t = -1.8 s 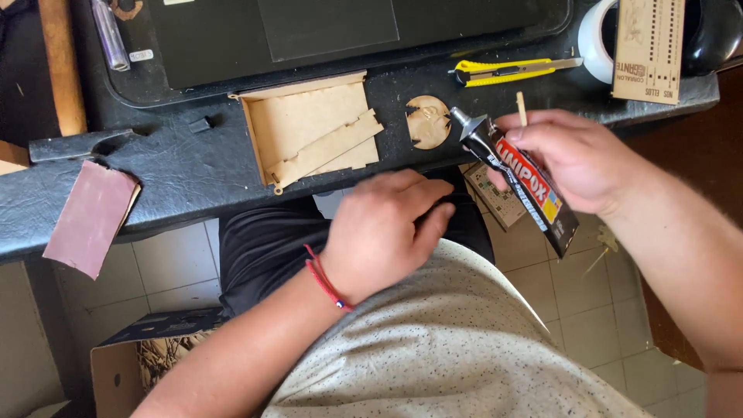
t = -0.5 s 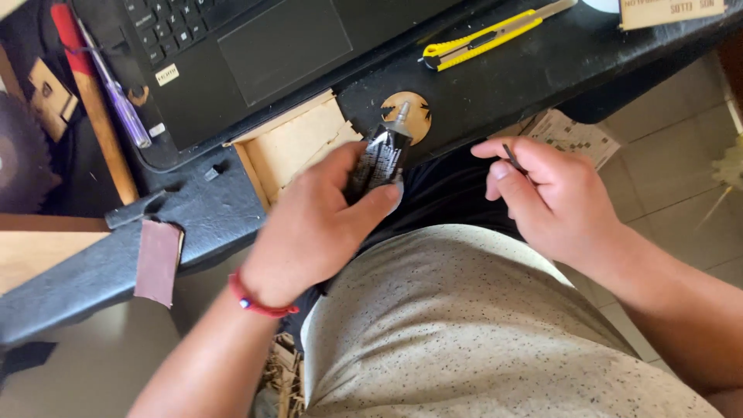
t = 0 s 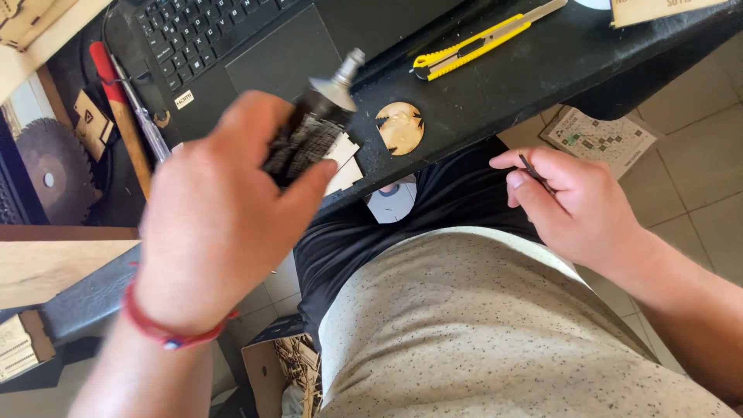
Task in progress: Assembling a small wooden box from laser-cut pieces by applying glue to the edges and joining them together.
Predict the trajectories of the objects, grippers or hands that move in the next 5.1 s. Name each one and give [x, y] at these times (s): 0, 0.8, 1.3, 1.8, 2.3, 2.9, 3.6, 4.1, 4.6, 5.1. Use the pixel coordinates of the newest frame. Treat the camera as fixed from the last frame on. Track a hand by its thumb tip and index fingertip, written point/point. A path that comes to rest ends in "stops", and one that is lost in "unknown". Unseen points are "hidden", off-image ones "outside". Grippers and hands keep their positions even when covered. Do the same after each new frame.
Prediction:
black Unipox glue tube: [308, 137] [314, 180] [390, 183] [387, 186] [385, 187] [389, 198] stops
thin wooden applicator stick: [535, 174] [522, 158] [462, 150] [437, 146] [436, 144] [431, 151] [433, 154] [436, 157] [435, 150] [433, 141]
left hand: [323, 166]/[283, 139] [331, 206]/[313, 175] [390, 187]/[370, 193] [384, 195]/[369, 183] [382, 196]/[367, 183] [384, 209]/[372, 190] [384, 209]/[378, 195] stops
right hand: [515, 174]/[496, 169] [513, 165]/[484, 155] [483, 156]/[473, 145] [453, 151]/[448, 150] [460, 147]/[443, 149] [448, 153]/[436, 146] [452, 155]/[439, 154] [460, 158]/[443, 161] [456, 165]/[441, 161] [458, 126]/[441, 131]

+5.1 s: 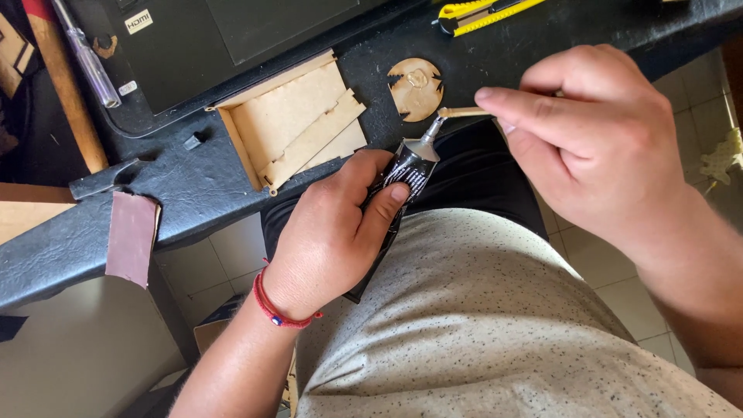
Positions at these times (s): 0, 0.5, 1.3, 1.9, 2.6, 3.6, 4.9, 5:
black Unipox glue tube: [403, 182] [404, 183] [402, 185] [403, 185] [383, 201] [252, 290] [211, 309] [217, 331]
thin wooden applicator stick: [469, 111] [468, 123] [457, 122] [457, 114] [461, 64] [499, 59] stops
small black tube cap: [193, 142] [193, 142] [193, 142] [193, 142] [193, 142] [193, 142] [175, 319] [183, 345]
left hand: [398, 188]/[392, 173] [401, 188]/[398, 172] [398, 190]/[395, 172] [396, 196]/[394, 168] [370, 218]/[373, 190] [227, 292]/[260, 251] [207, 330]/[195, 291] [207, 355]/[217, 303]
right hand: [499, 97]/[480, 100] [486, 109]/[479, 110] [477, 107]/[474, 119] [483, 103]/[469, 105] [482, 45]/[479, 53] outside [201, 315]/[176, 309] [211, 340]/[181, 334]

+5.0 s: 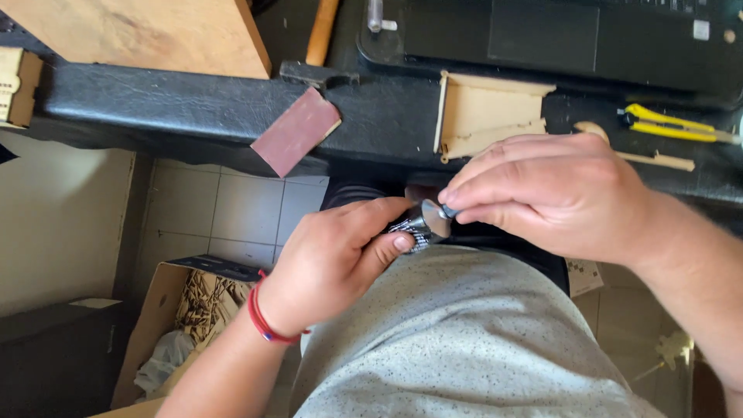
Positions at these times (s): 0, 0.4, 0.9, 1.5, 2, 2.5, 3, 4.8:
black Unipox glue tube: [414, 228] [458, 246] [441, 301] [497, 246] [582, 217] [625, 312] [653, 140] hidden
small black tube cap: [448, 210] [495, 242] [537, 290] hidden hidden hidden hidden hidden
left hand: [409, 240]/[414, 208] [454, 260]/[453, 230] [480, 291]/[492, 326] [512, 265]/[506, 240] [577, 227]/[532, 240] [669, 354]/[588, 317] [603, 161]/[561, 159] [433, 146]/[437, 134]
right hand: [452, 222]/[449, 201] [491, 228]/[544, 258] [547, 320]/[541, 270] [566, 226]/[561, 242] [657, 186]/[635, 225] [742, 267]/[726, 292] outside/[672, 175] unknown

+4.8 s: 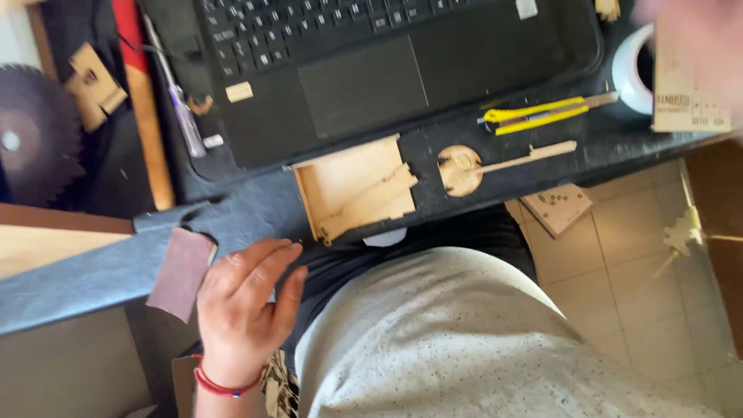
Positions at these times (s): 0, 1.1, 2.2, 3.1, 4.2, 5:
thin wooden applicator stick: [525, 158] [509, 162] [499, 176] [515, 213] [473, 227] [484, 223]
notched wooden side panel with ring: [367, 203] [386, 204] [382, 273] [409, 257] [420, 270] [423, 271]
left hand: [298, 266]/[298, 250] [376, 227]/[370, 220] [387, 298]/[371, 272] [407, 274]/[408, 262] [419, 287]/[414, 281] [422, 288]/[418, 283]

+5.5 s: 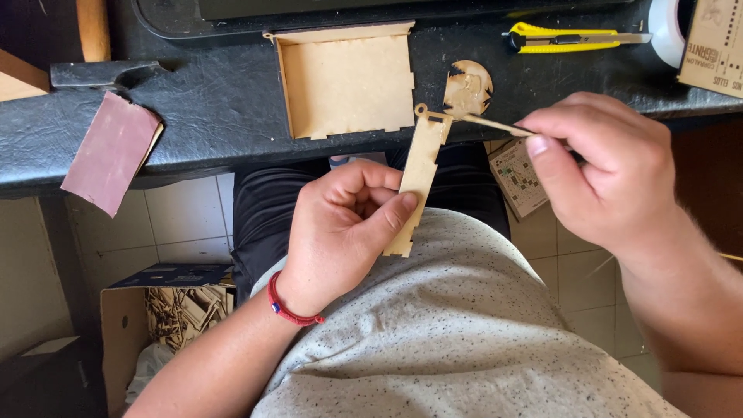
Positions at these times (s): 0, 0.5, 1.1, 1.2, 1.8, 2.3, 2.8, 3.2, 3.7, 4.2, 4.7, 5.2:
thin wooden applicator stick: [505, 128] [510, 127] [492, 146] [492, 147] [512, 114] [502, 139] [493, 163] [509, 155] [493, 100] [510, 141] [475, 157] [482, 165]
notched wooden side panel with ring: [418, 182] [422, 177] [425, 180] [425, 180] [429, 182] [424, 185] [408, 168] [408, 167] [406, 176] [410, 168] [420, 171] [424, 169]
left hand: [413, 199]/[409, 192] [418, 188]/[415, 184] [421, 192]/[419, 187] [421, 191]/[419, 186] [424, 195]/[420, 189] [420, 194]/[418, 192] [406, 180]/[403, 180] [399, 171]/[398, 180] [397, 181]/[398, 184] [405, 172]/[399, 182] [411, 179]/[408, 185] [414, 182]/[410, 190]
right hand: [532, 129]/[525, 130] [535, 134]/[519, 131] [525, 157]/[516, 148] [527, 159]/[518, 150] [543, 125]/[529, 128] outside/[691, 3] [526, 156]/[527, 170] [525, 171]/[519, 163] [523, 125]/[510, 112] [540, 142]/[541, 133] [500, 155]/[500, 152] [520, 160]/[509, 160]

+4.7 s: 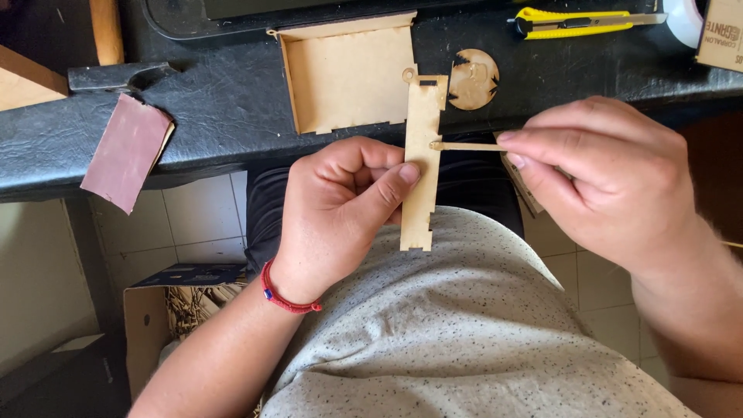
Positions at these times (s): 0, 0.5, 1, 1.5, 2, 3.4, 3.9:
thin wooden applicator stick: [478, 146] [486, 154] [490, 150] [484, 176] [489, 183] [485, 180] [489, 209]
notched wooden side panel with ring: [423, 161] [427, 160] [433, 159] [441, 155] [443, 155] [433, 169] [432, 169]
left hand: [413, 169]/[411, 176] [417, 173]/[413, 181] [422, 175]/[420, 181] [431, 166]/[428, 173] [433, 162]/[432, 169] [420, 180]/[418, 186] [420, 181]/[417, 189]
right hand: [505, 143]/[504, 140] [525, 148]/[514, 148] [531, 139]/[520, 141] [518, 161]/[517, 171] [523, 159]/[531, 184] [519, 180]/[524, 182] [523, 198]/[527, 205]

